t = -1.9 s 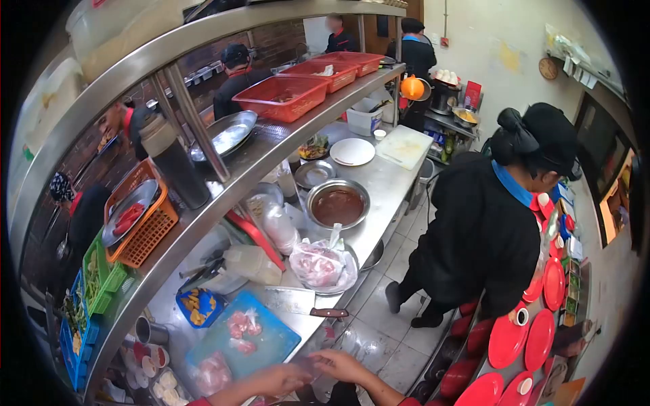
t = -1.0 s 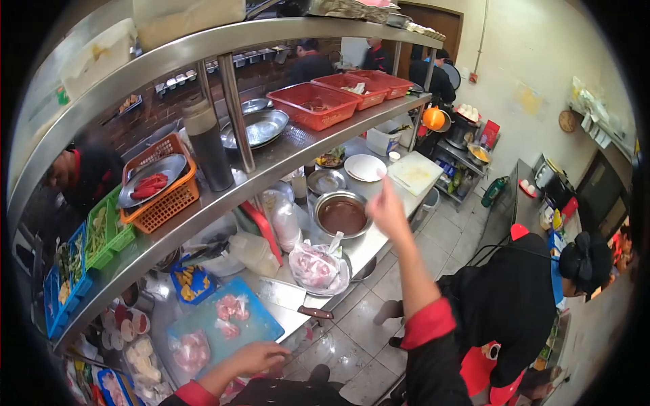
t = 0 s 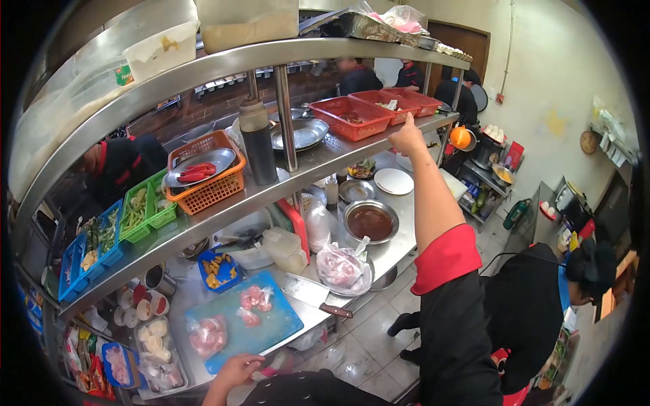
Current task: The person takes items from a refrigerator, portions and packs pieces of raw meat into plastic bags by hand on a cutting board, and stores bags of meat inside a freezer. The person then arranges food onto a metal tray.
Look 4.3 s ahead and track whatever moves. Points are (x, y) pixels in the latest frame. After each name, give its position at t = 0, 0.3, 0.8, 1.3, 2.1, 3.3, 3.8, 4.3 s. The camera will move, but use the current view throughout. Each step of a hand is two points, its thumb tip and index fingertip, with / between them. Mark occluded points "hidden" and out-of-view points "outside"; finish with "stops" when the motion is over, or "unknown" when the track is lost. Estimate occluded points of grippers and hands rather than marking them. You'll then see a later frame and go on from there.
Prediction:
large clear bag of raw meat: (207, 336) (207, 336) (207, 336) (210, 332) (226, 345) outside outside hidden
left hand: (260, 363)/(263, 358) (260, 370)/(261, 367) (233, 369)/(235, 367) (199, 334)/(194, 331) (188, 335)/(191, 338) outside unknown
right hand: (391, 134)/(413, 111) (404, 139)/(420, 115) (351, 191)/(350, 153) (257, 355)/(249, 349) (223, 326)/(210, 331) outside unknown

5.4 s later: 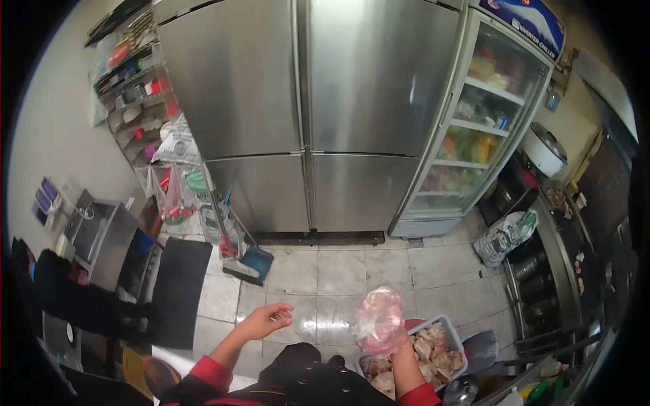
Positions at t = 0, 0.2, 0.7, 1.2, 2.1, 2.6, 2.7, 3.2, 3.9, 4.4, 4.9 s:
large clear bag of raw meat: (380, 321) (369, 284) (368, 230) (394, 172) (400, 278) (357, 269) (353, 256) (351, 162) hidden hidden hidden
upper right steel refrigerator door: (378, 81) (378, 81) (359, 80) (381, 74) (494, 142) stops
upper left steel refrigerator door: (236, 81) (236, 81) (236, 81) (236, 81) (236, 63) (231, 77) (203, 94) (141, 138) (158, 161) (170, 134) (170, 134)
left hand: (289, 319)/(291, 308) (300, 276)/(303, 270) (325, 110)/(311, 104) (318, 162)/(322, 151) (303, 117)/(300, 114) (290, 203)/(289, 205) (256, 232)/(255, 230) (182, 224)/(192, 225) (178, 243)/(183, 238) (193, 212)/(202, 217) (261, 169)/(258, 171)
right hand: (385, 303)/(377, 298) (372, 270)/(364, 266) (374, 222)/(369, 219) (409, 166)/(398, 155) (413, 273)/(408, 264) (365, 261)/(358, 258) (360, 253)/(352, 249) (355, 160)/(363, 153) (341, 100)/(336, 101) (335, 95)/(331, 97) (324, 92)/(320, 95)

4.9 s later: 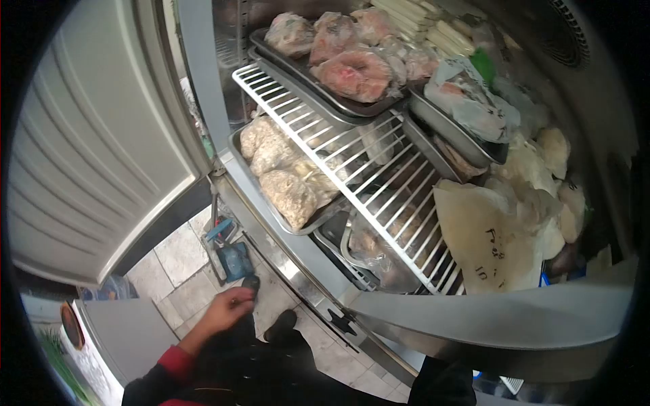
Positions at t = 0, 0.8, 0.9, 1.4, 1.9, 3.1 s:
upper left steel refrigerator door: (96, 152) (96, 152) (96, 152) (88, 164) (99, 279) (394, 316)
left hand: (251, 303)/(249, 293) (150, 313)/(153, 309) (123, 305)/(126, 307) (129, 248)/(130, 251) (162, 331)/(163, 324) (310, 370)/(308, 365)
right hand: (477, 235)/(469, 229) (468, 226)/(459, 220) (472, 238)/(463, 230) (309, 367)/(309, 363) outside outside

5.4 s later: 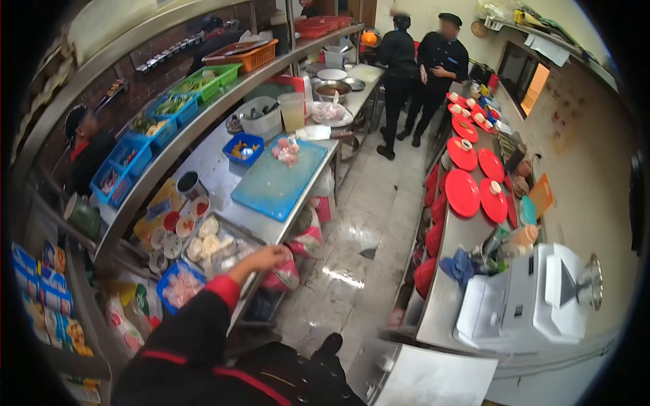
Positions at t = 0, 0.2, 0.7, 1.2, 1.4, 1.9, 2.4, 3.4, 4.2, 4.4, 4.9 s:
bunch of small raw meat packets: (287, 147) (287, 147) (287, 147) (287, 147) (287, 147) (287, 147) (287, 147) (280, 147) (289, 167) (273, 171) (229, 179)
small plastic packet of raw meat: (289, 159) (289, 159) (283, 151) (278, 164) (272, 156) (274, 142) (278, 152) (266, 148) hidden hidden hidden
left hand: (285, 257)/(286, 256) (272, 247)/(274, 245) (285, 161)/(282, 155) (277, 161)/(277, 167) (270, 150)/(272, 157) (268, 143)/(268, 146) (265, 150)/(265, 158) (248, 147)/(255, 155) (284, 165)/(278, 165) (263, 169)/(259, 173) (221, 177)/(216, 182)
right hand: (362, 402)/(367, 399) (375, 345)/(379, 343) (360, 219)/(360, 216) (297, 142)/(293, 137) (296, 142)/(294, 142) (304, 123)/(299, 127) (291, 126)/(289, 130) (290, 139)/(281, 138) (286, 159)/(278, 156) (269, 165)/(264, 163) (225, 170)/(223, 167)

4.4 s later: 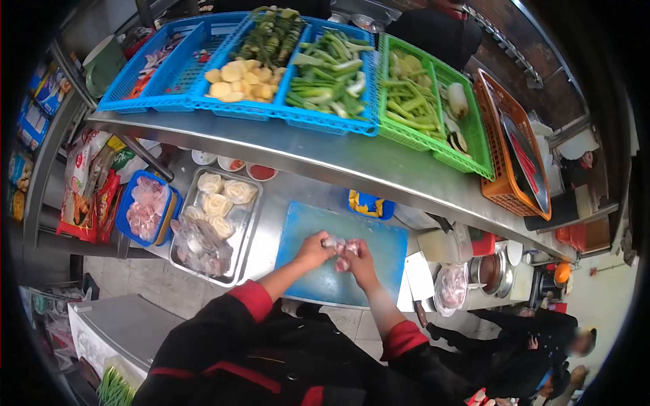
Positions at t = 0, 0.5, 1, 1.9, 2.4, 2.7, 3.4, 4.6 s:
bunch of small raw meat packets: (344, 252) (319, 190) stops
left hand: (335, 247)/(330, 240) (307, 186)/(303, 176) (244, 226)/(245, 220) (306, 278)/(305, 277) (324, 299)/(323, 295) (323, 289)/(322, 286) (357, 301)/(357, 295) (265, 265)/(267, 262)
right hand: (344, 252)/(347, 242) (323, 184)/(332, 176) (331, 262)/(331, 251) (365, 276)/(363, 273) (361, 295)/(359, 292) (377, 283)/(375, 282) (362, 288)/(359, 290) (347, 312)/(348, 308)

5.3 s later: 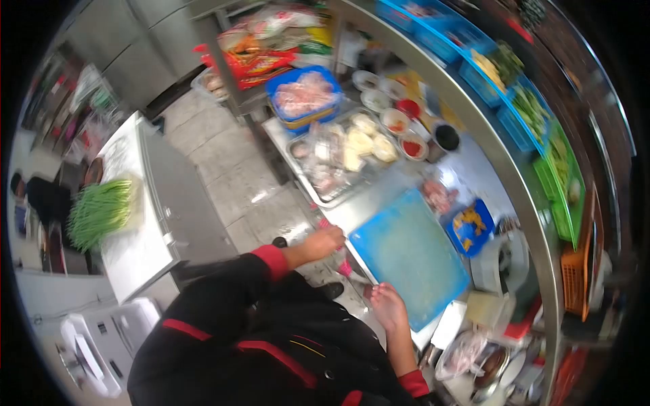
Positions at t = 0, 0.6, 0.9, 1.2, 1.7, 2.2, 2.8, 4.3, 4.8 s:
small clear packet of grayish food: hidden hidden hidden hidden hidden hidden hidden (376, 198) (388, 173)
left hand: (337, 244)/(341, 240) (264, 233)/(265, 223) (174, 203)/(173, 199) (127, 225)/(126, 223) (116, 230)/(115, 229) (136, 138)/(137, 136) (250, 165)/(257, 161) (337, 136)/(341, 130) (368, 153)/(360, 154)
right hand: (381, 287)/(381, 284) (271, 213)/(265, 215) (236, 167)/(237, 171) (59, 59)/(58, 60) (55, 208)/(54, 208) (157, 145)/(157, 144) (295, 248)/(305, 238) (360, 204)/(382, 197) (380, 169)/(396, 172)

